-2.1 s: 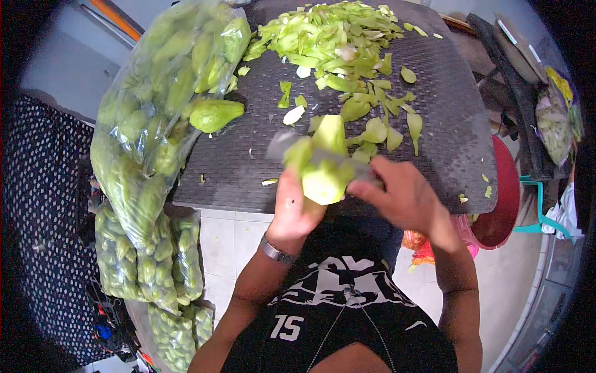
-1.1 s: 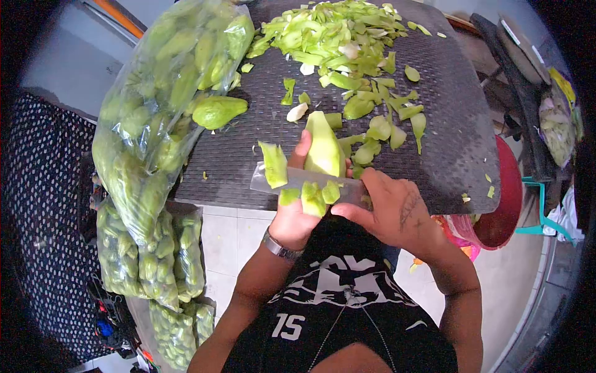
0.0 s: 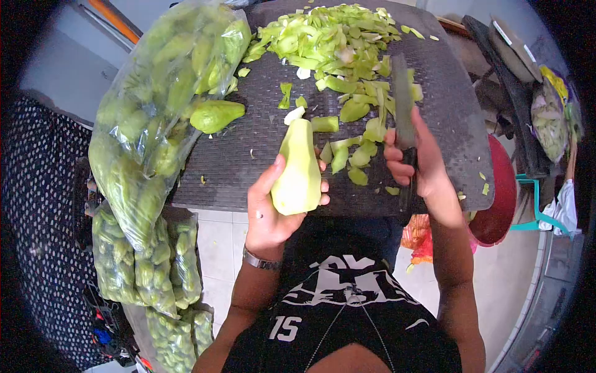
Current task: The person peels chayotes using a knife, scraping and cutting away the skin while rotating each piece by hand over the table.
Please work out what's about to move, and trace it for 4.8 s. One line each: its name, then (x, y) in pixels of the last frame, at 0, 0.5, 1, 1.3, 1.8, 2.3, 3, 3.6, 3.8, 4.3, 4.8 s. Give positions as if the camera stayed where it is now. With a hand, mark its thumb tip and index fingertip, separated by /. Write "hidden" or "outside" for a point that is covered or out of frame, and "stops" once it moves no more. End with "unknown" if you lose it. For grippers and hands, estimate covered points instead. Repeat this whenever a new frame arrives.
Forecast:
large knife with black handle: (404, 126) (411, 132) (396, 157) (361, 164) (346, 153) (332, 173) (338, 181) (321, 191) (316, 201) (320, 186) (329, 153)
peeled pale chayote: (297, 170) (273, 169) (287, 174) (311, 168) (318, 169) (332, 166) (338, 168) (338, 167) (335, 169) (339, 174) (331, 160)
left hand: (273, 153)/(312, 147) (248, 156)/(288, 144) (260, 145)/(292, 146) (288, 133)/(308, 139) (295, 139)/(317, 136) (299, 139)/(332, 127) (312, 136)/(329, 134) (313, 132)/(326, 124) (314, 126)/(330, 129) (297, 131)/(331, 139) (274, 133)/(314, 123)
right hand: (413, 108)/(392, 142) (426, 111)/(404, 147) (401, 163)/(385, 171) (365, 200)/(369, 197) (353, 195)/(351, 180) (348, 217)/(364, 184) (359, 209)/(363, 158) (345, 219)/(360, 154) (341, 225)/(362, 156) (345, 214)/(357, 155) (352, 187)/(357, 165)

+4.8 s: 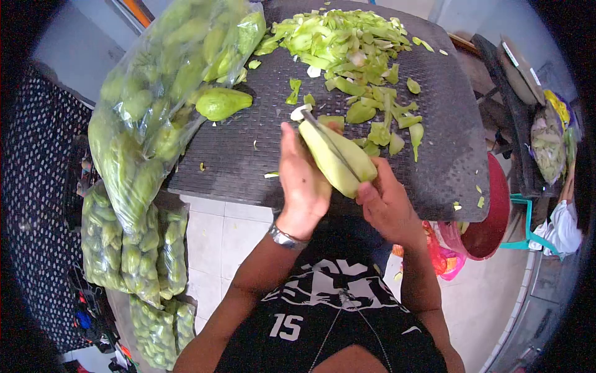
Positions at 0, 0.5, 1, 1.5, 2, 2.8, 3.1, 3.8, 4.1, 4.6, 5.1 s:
large knife with black handle: (335, 150) (338, 172) (347, 161) (342, 158) (339, 165) (362, 159) (406, 150) (357, 166) (347, 190) (348, 196) (345, 202)
peeled pale chayote: (337, 157) (334, 164) (342, 161) (341, 158) (339, 162) (328, 161) (325, 156) (305, 147) (299, 138) (307, 140) (318, 144)
left hand: (283, 125)/(324, 119) (292, 108)/(292, 93) (341, 112)/(340, 108) (341, 111)/(343, 109) (338, 121)/(345, 113) (331, 176)/(312, 140) (329, 176)/(315, 153) (277, 118)/(312, 116) (268, 110)/(307, 107) (278, 110)/(319, 111) (281, 119)/(325, 116)
right hand: (355, 185)/(361, 165) (359, 191)/(364, 178) (365, 188)/(371, 186) (367, 193)/(370, 188) (369, 195)/(370, 180) (376, 166)/(372, 185) (411, 169)/(400, 174) (363, 201)/(362, 171) (359, 222)/(361, 178) (360, 227)/(360, 185) (353, 233)/(351, 190)

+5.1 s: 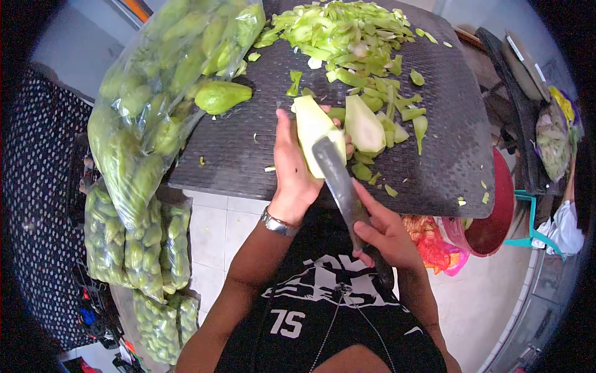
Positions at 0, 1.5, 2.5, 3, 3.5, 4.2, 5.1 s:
large knife with black handle: (346, 196) (426, 155) (425, 177) (443, 172) (304, 151) (295, 135) (387, 104)
peeled pale chayote: (319, 136) (287, 141) hidden hidden hidden hidden hidden
peeled chayote half: (364, 126) (364, 126) (379, 116) (350, 111) (308, 131) (306, 143) (293, 129)
left hand: (280, 112)/(326, 108) (272, 117)/(286, 114) (393, 137)/(358, 112) (358, 109)/(354, 95) (267, 116)/(302, 106) (275, 130)/(297, 117) (265, 113)/(298, 102)
right hand: (355, 228)/(353, 184) (434, 182)/(440, 153) (423, 189)/(421, 186) (430, 197)/(433, 163) (313, 179)/(349, 117) (316, 163)/(343, 125) (395, 82)/(377, 99)

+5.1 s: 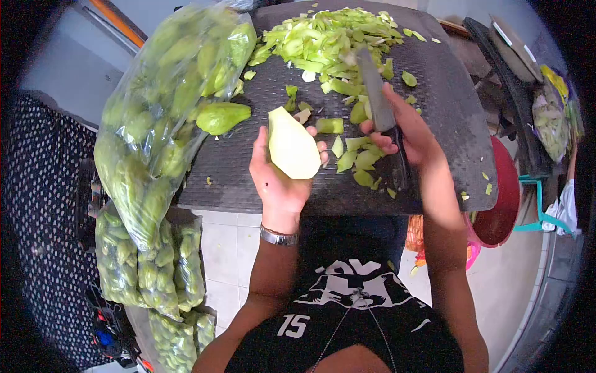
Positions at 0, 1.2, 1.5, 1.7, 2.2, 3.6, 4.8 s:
large knife with black handle: (381, 110) (390, 101) (364, 188) (362, 189) (359, 188) (359, 194) (339, 186)
peeled chayote half: (292, 145) (295, 144) (301, 138) (309, 140) (316, 148) (322, 150) (309, 148)
left hand: (265, 131)/(295, 118) (269, 125)/(304, 114) (274, 119)/(307, 109) (284, 116)/(312, 109) (298, 124)/(322, 117) (301, 129)/(326, 124) (278, 134)/(304, 121)
right hand: (386, 87)/(371, 106) (401, 121)/(393, 101) (377, 223)/(381, 180) (373, 226)/(378, 187) (367, 222)/(374, 182) (368, 216)/(367, 178) (357, 227)/(353, 196)

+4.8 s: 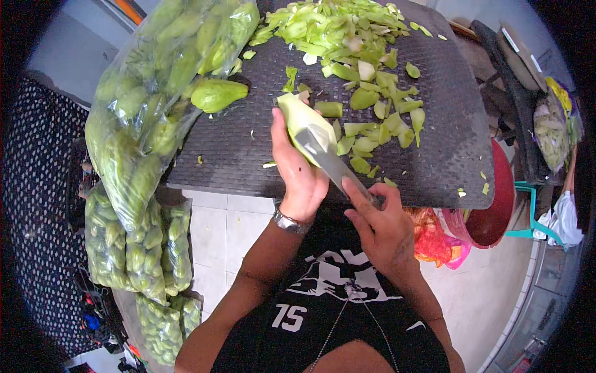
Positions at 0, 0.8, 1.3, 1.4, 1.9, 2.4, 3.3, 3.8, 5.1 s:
large knife with black handle: (335, 170) (407, 157) (346, 173) (344, 172) (347, 179) (351, 185) (361, 181) (355, 184) (394, 191)
peeled chayote half: (306, 128) (278, 121) (292, 127) (296, 127) (306, 131) (312, 131) (317, 135) (318, 132) (521, 167)
left hand: (275, 112)/(303, 100) (274, 112)/(279, 99) (265, 103)/(295, 98) (270, 102)/(299, 97) (280, 108)/(307, 105) (289, 105)/(318, 108) (298, 109)/(321, 109) (299, 108)/(326, 110) (494, 105)/(503, 122)
right hand: (352, 215)/(350, 181) (409, 163)/(403, 157) (359, 217)/(363, 170) (357, 215)/(362, 169) unknown

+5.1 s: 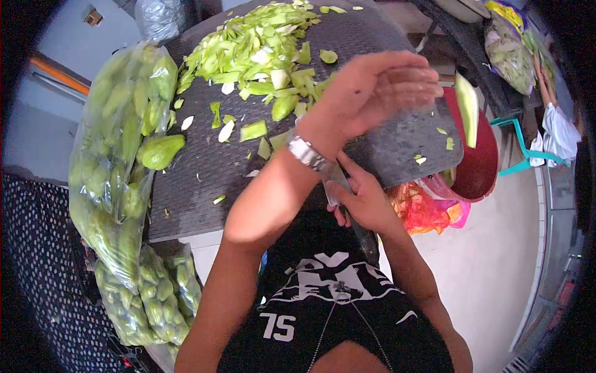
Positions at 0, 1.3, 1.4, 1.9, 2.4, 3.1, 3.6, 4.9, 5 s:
large knife with black handle: (335, 186) (165, 147) (162, 148) (152, 153) (146, 152) (147, 147) (142, 154) (339, 147) (258, 157)
green unpeeled chayote: (160, 151) (160, 151) (160, 151) (160, 151) (160, 151) (160, 151) (160, 151) (191, 145) (220, 162)
pile of green chayote peels: (256, 51) (241, 45) (243, 43) (223, 48) (236, 40) (209, 49) (214, 47) (219, 52) (219, 52)
left hand: (401, 54)/(425, 68) (182, 185)/(189, 187) (179, 184)/(187, 187) (172, 190)/(180, 190) (170, 191)/(175, 190) (169, 182)/(176, 182) (165, 187)/(171, 185) (204, 166)/(188, 133) (241, 176)/(220, 141)
right hand: (331, 188)/(334, 148) (275, 93)/(252, 93) (264, 76)/(242, 75) (237, 97)/(231, 83) (229, 90)/(213, 88) (349, 138)/(339, 88) (265, 37)/(248, 31) (309, 150)/(340, 153) (277, 183)/(312, 163)

